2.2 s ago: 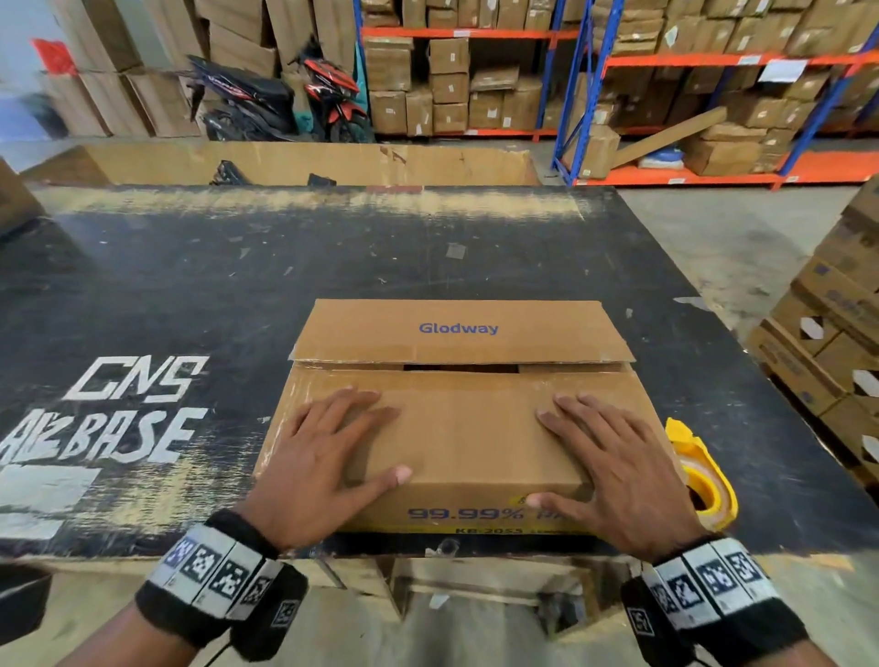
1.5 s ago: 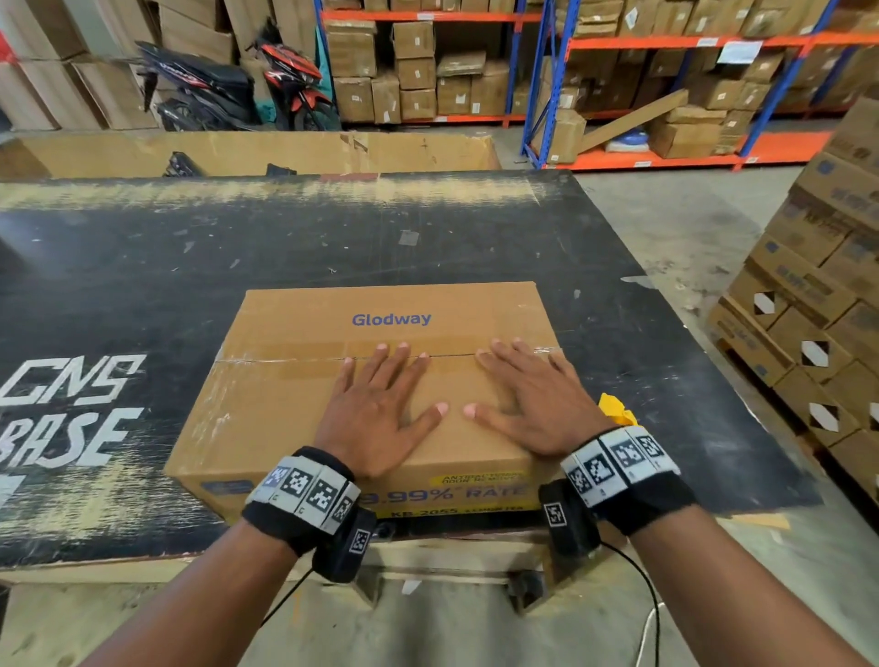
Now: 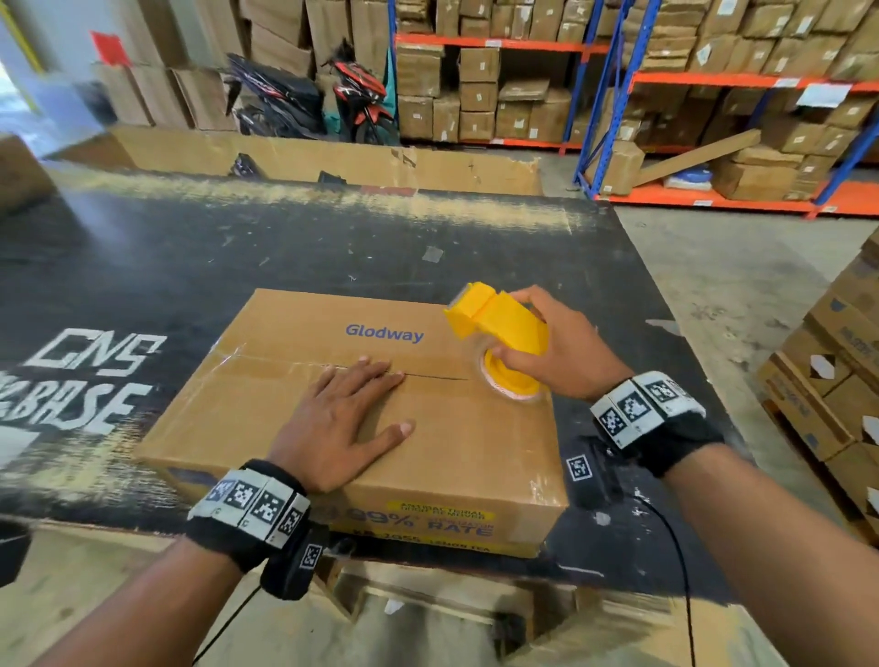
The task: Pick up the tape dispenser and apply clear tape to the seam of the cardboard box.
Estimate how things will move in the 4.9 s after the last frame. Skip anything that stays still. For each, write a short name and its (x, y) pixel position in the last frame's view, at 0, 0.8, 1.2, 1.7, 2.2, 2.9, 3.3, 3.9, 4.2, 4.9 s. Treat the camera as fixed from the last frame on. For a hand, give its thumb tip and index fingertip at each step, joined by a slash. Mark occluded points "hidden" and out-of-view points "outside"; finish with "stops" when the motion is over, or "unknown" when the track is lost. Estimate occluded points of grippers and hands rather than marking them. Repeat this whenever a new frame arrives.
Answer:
brown Glodway cardboard box: (371, 410) (367, 418) (367, 418) (367, 418) (367, 418) (373, 408) (391, 417) (402, 422) (399, 416) (359, 419)
yellow tape dispenser with clear tape: (504, 337) (86, 275) (55, 265) (46, 275) (74, 285) (236, 297) (369, 302) (510, 318) (681, 348) (698, 376)
left hand: (406, 422)/(402, 372) (190, 372)/(209, 338) (204, 308)/(223, 296) (171, 340)/(184, 322) (202, 370)/(198, 348) (211, 394)/(224, 334) (237, 395)/(245, 331) (424, 425)/(403, 353) (428, 426)/(405, 356) (495, 407)/(496, 364)
right hand: (493, 354)/(502, 308) (240, 328)/(245, 293) (235, 328)/(246, 290) (248, 342)/(230, 295) (260, 348)/(238, 300) (375, 367)/(346, 313) (464, 367)/(427, 316) (481, 368)/(442, 314) (675, 407)/(621, 350) (654, 418)/(621, 369)

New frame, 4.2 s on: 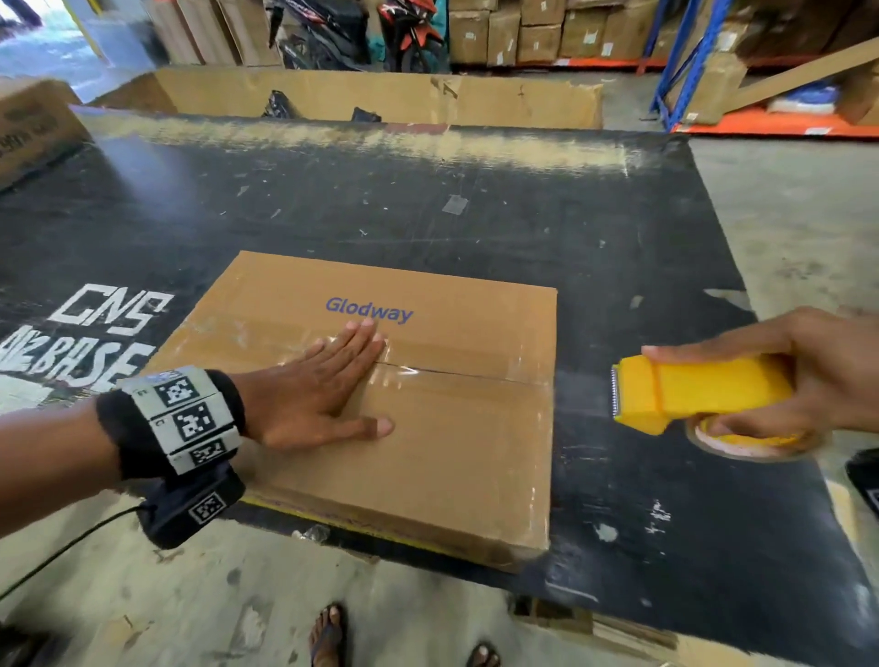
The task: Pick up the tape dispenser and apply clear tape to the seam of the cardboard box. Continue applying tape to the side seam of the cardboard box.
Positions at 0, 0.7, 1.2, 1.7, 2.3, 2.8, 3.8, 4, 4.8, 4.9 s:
brown Glodway cardboard box: (385, 399) (334, 401) stops
yellow tape dispenser with clear tape: (707, 397) (701, 420) (720, 438) (595, 458) (512, 361) (518, 372) outside outside (351, 554) (306, 549)
left hand: (389, 429)/(381, 338) (466, 417)/(482, 357) (642, 342)/(661, 349) (561, 235)/(599, 214) (541, 278)/(564, 273) (509, 316)/(565, 286) (474, 356)/(547, 317) (494, 340)/(548, 310) (421, 401)/(477, 395) (387, 396)/(439, 381)
right hand: (709, 440)/(643, 354) (681, 443)/(648, 371) (705, 471)/(751, 374) (521, 474)/(654, 351) (475, 350)/(563, 298) (483, 362)/(566, 319) outside/(545, 614) (462, 661)/(539, 614) (291, 591)/(422, 515) (255, 590)/(371, 514)

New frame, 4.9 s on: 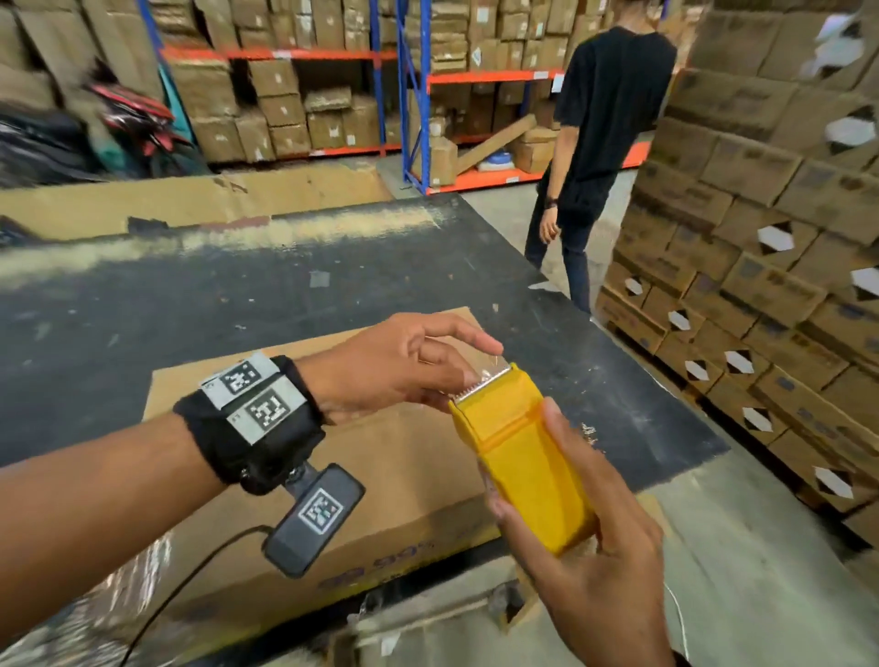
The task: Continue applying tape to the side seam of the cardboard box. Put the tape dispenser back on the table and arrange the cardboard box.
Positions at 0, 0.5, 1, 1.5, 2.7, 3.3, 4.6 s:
yellow tape dispenser with clear tape: (522, 457) outside outside (0, 468) outside outside (604, 452)
left hand: (467, 382)/(489, 360) (218, 308)/(235, 258) (138, 324)/(165, 300) (184, 360)/(206, 342) (158, 408)/(198, 378) (115, 567)/(177, 488) (565, 481)/(581, 426)
right hand: (497, 513)/(555, 404) outside/(371, 553) outside/(38, 451) outside/(99, 402) outside outside (607, 440)/(603, 434)

